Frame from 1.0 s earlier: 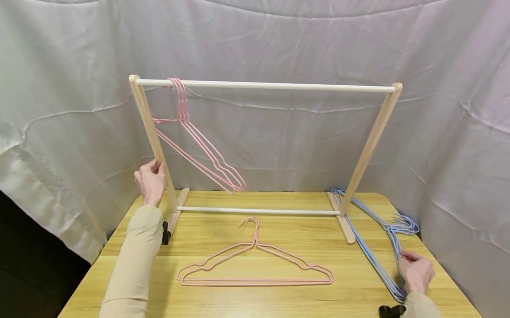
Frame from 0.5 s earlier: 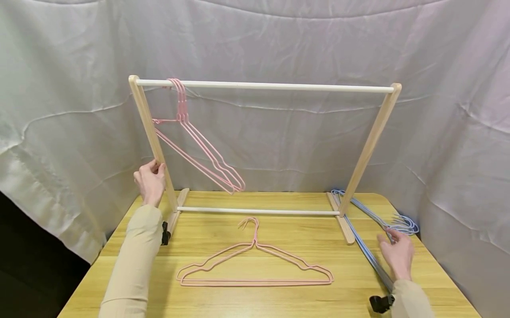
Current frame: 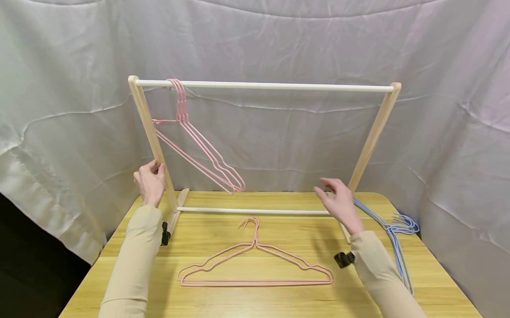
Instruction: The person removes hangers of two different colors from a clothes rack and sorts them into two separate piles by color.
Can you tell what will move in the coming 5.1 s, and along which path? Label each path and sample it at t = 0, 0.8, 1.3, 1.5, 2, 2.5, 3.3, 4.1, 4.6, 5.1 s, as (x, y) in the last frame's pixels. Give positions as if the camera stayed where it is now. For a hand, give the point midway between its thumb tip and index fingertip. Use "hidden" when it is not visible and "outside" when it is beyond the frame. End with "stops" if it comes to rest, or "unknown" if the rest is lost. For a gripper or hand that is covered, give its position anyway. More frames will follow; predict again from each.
pink wire hanger: (192, 142) (192, 142) (192, 142) (194, 141) (195, 133) (202, 128) (233, 136) (252, 168) (257, 210) (255, 244)
right hand: (319, 185) (231, 157) (217, 157) (219, 153) (222, 147) (229, 144) (259, 152) (283, 179) (289, 212) (291, 240)

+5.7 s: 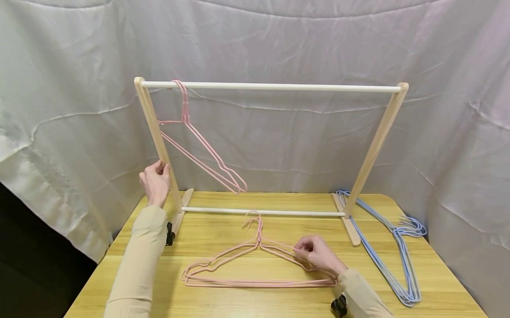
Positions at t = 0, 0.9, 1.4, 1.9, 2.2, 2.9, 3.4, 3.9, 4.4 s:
pink wire hanger: (193, 143) (193, 143) (193, 143) (194, 142) (196, 142) (204, 130) (219, 131) (246, 148) (260, 189)
right hand: (296, 252) (289, 215) (224, 157) (219, 155) (220, 154) (227, 146) (244, 152) (275, 176) (293, 207)

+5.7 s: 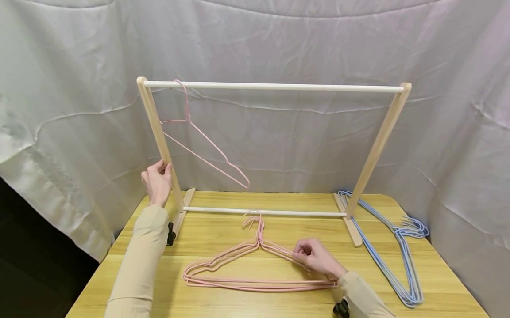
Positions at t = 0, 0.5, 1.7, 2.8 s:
pink wire hanger: (194, 142) (194, 142) (193, 143) (204, 132)
right hand: (295, 258) (294, 259) (217, 158) (230, 150)

